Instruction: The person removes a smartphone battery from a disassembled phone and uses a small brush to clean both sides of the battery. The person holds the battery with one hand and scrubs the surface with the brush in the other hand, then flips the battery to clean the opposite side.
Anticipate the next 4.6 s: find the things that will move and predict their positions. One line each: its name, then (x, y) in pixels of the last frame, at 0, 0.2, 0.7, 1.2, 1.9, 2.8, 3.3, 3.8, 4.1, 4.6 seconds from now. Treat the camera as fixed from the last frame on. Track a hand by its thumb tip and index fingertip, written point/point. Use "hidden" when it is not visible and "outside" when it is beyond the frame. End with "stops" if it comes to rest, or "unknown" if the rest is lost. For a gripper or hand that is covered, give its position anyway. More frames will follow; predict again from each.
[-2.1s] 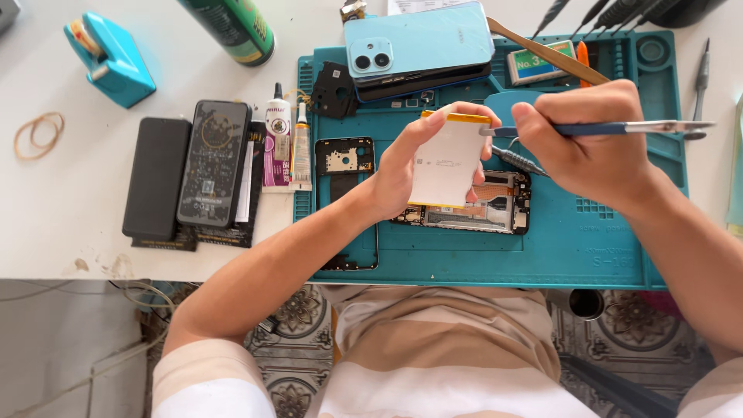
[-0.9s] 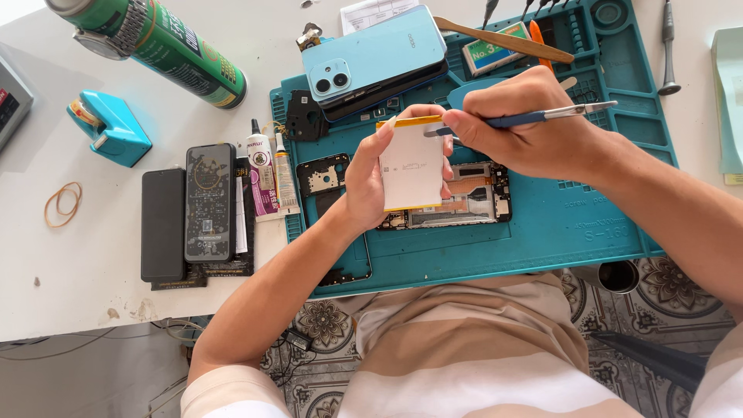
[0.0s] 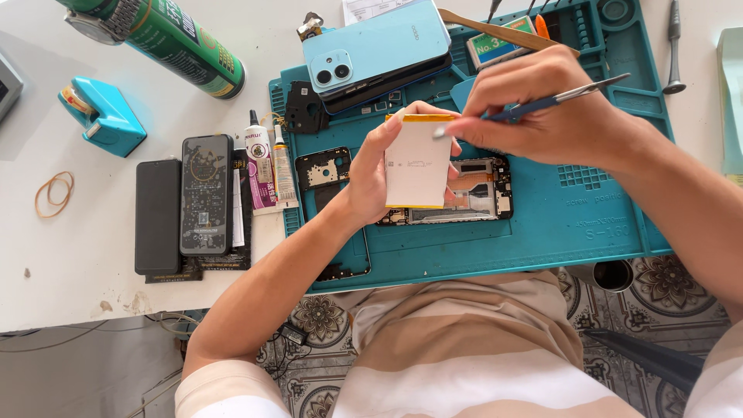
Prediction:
blue-handled craft knife: (535, 106) (537, 104) (532, 112) (531, 115) (531, 114) (523, 122) (519, 135) (525, 125) stops
right hand: (455, 135)/(475, 128) (456, 134)/(474, 127) (454, 137)/(469, 130) (455, 144)/(470, 137) (453, 142)/(468, 133) (452, 150)/(467, 141) (451, 164)/(470, 151) (449, 156)/(473, 144) (451, 157)/(473, 145) (452, 162)/(469, 150)

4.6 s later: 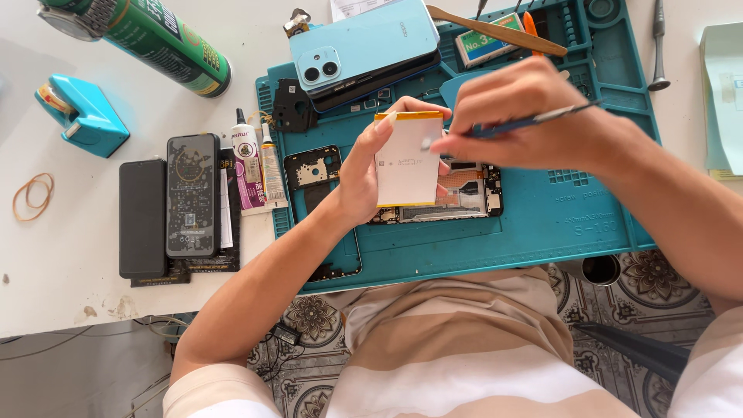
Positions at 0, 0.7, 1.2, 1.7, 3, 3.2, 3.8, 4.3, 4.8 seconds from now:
blue-handled craft knife: (514, 124) (517, 118) (511, 130) (534, 104) (534, 90) (529, 95) (531, 98) (524, 108) (526, 109)
right hand: (443, 158)/(460, 146) (439, 148)/(465, 139) (440, 152)/(464, 144) (446, 133)/(476, 126) (455, 136)/(474, 129) (454, 141)/(473, 133) (456, 146)/(475, 138) (457, 151)/(476, 141) (460, 156)/(477, 145)

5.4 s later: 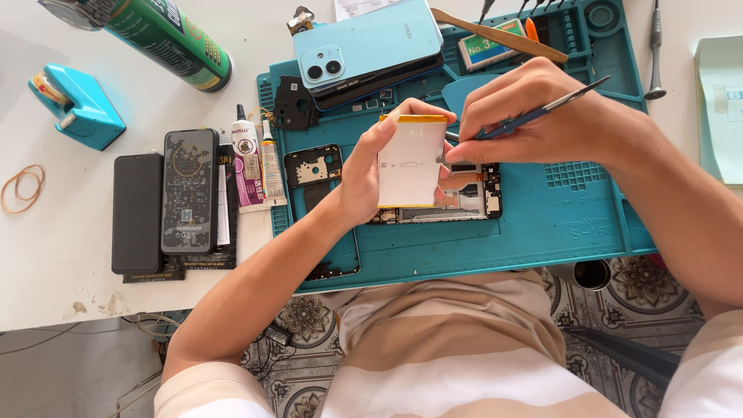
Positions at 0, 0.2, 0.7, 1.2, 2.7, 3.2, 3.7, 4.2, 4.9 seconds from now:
blue-handled craft knife: (527, 117) (532, 113) (534, 116) (533, 115) (509, 147) (509, 150) (507, 145) (504, 149) (495, 147)
left hand: (389, 117)/(445, 118) (385, 118)/(444, 117) (375, 104)/(441, 114) (376, 104)/(442, 112) (379, 114)/(443, 117) (383, 118)/(442, 120) (385, 117)/(440, 118) (383, 115)/(442, 114) (377, 115)/(433, 112)
right hand: (460, 156)/(475, 149) (462, 157)/(473, 145) (460, 157)/(471, 145) (458, 159)/(470, 146) (451, 195)/(466, 183) (447, 191)/(476, 178) (448, 182)/(483, 168) (436, 177)/(453, 168) (426, 176)/(430, 169)

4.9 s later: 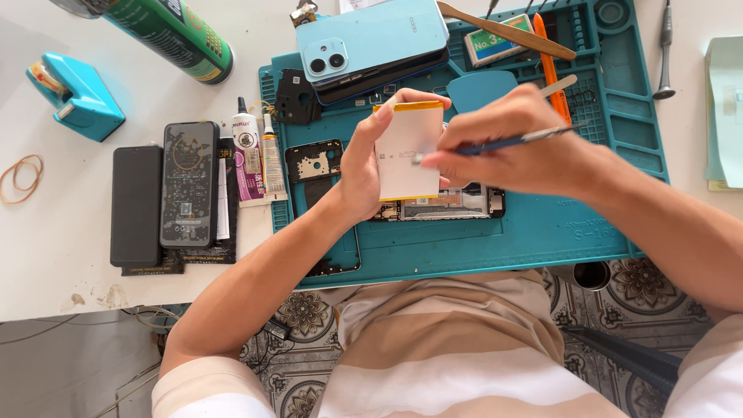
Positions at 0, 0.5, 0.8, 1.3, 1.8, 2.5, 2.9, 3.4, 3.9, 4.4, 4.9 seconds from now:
white phone battery with yellow edges: (409, 151) (409, 146) (408, 142) (413, 146) (416, 152) (417, 156) (417, 159) (420, 159) (418, 155) (346, 93) (317, 94)
blue-handled craft knife: (502, 143) (503, 148) (508, 148) (532, 113) (510, 152) (545, 120) (559, 113) (548, 127) (546, 130) (527, 48) (541, 12)
bamboo toothbrush: (507, 31) (507, 31) (507, 31) (507, 31) (507, 31) (507, 31) (507, 31) (507, 31) (507, 31) (474, 12) outside
left hand: (383, 109)/(439, 107) (351, 87)/(441, 100) (348, 83)/(437, 94) (370, 94)/(447, 91) (382, 89)/(456, 107) (393, 95)/(461, 107) (391, 99)/(459, 105) (394, 99)/(462, 114) (379, 91)/(459, 102) (307, 25)/(348, 79) (258, 17)/(324, 44)
right hand: (431, 172)/(435, 165) (434, 176)/(442, 169) (439, 167)/(447, 160) (445, 133)/(453, 130) (436, 160)/(447, 152) (458, 144)/(468, 137) (461, 134)/(474, 128) (458, 141)/(473, 140) (471, 138)/(480, 141) (525, 43)/(494, 26) (526, 14)/(532, 3)

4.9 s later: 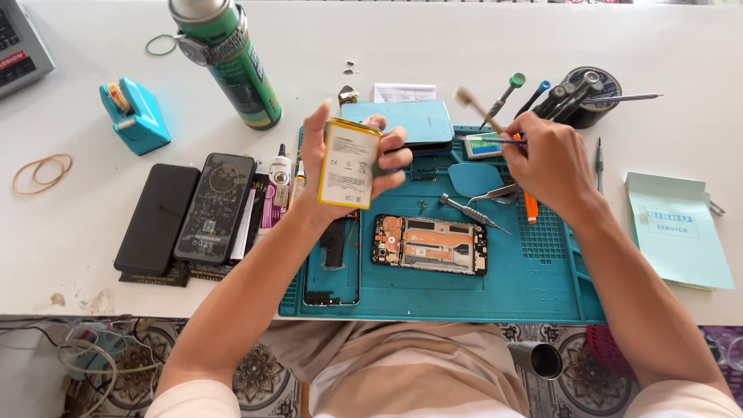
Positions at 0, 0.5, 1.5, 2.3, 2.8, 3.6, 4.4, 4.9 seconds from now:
white phone battery with yellow edges: (349, 164) (359, 175) (366, 178) (376, 184) (395, 184) (395, 186) (402, 204) (401, 202)
blue-handled craft knife: (517, 142) (455, 201) (454, 211) (461, 193) (459, 198) (474, 183) (492, 214) (529, 192)
bamboo toothbrush: (499, 130) (423, 164) (426, 195) (428, 168) (426, 172) (446, 158) (437, 201) (465, 187)
left hand: (320, 102)/(365, 131) (351, 126)/(380, 119) (357, 136)/(396, 106) (368, 139)/(404, 119) (359, 111)/(402, 125) (370, 119)/(436, 133) (400, 149)/(450, 170) (378, 140)/(449, 169)
right hand: (506, 141)/(511, 135) (461, 190)/(432, 160) (464, 205)/(411, 176) (465, 195)/(423, 167) (466, 197)/(435, 177) (479, 184)/(440, 156) (487, 211)/(440, 200) (525, 203)/(468, 191)

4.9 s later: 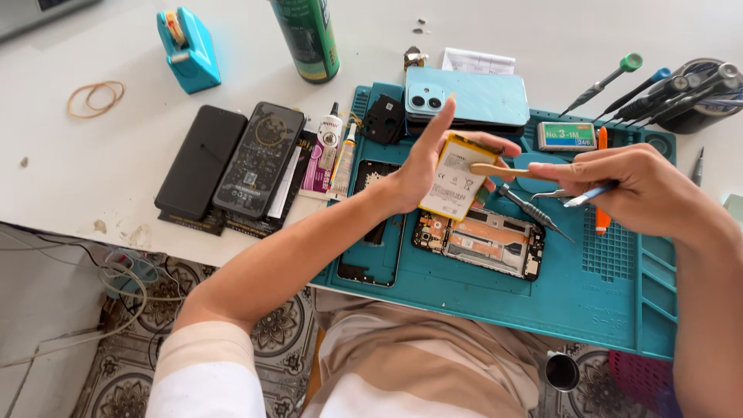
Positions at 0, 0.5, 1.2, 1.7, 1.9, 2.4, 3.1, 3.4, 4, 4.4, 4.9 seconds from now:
blue-handled craft knife: (604, 189) (574, 209) (630, 168) (602, 158) (621, 159) (565, 205) (549, 188) stops
bamboo toothbrush: (533, 173) (509, 198) (559, 139) (560, 126) stops
left hand: (448, 105)/(517, 150) (471, 120)/(519, 169) (485, 126)/(519, 161) (495, 132)/(514, 161) (494, 133)/(511, 163) (483, 123)/(502, 157) (483, 124)/(502, 156) (482, 122)/(500, 153) (480, 122)/(498, 153) stops
right hand: (594, 201)/(532, 177) (573, 214)/(518, 196) (584, 160)/(551, 136) (591, 140)/(599, 105) (596, 129)/(605, 118) (525, 195)/(504, 184) (509, 193)/(505, 193) (505, 188)/(503, 192) (506, 185)/(512, 195) stops

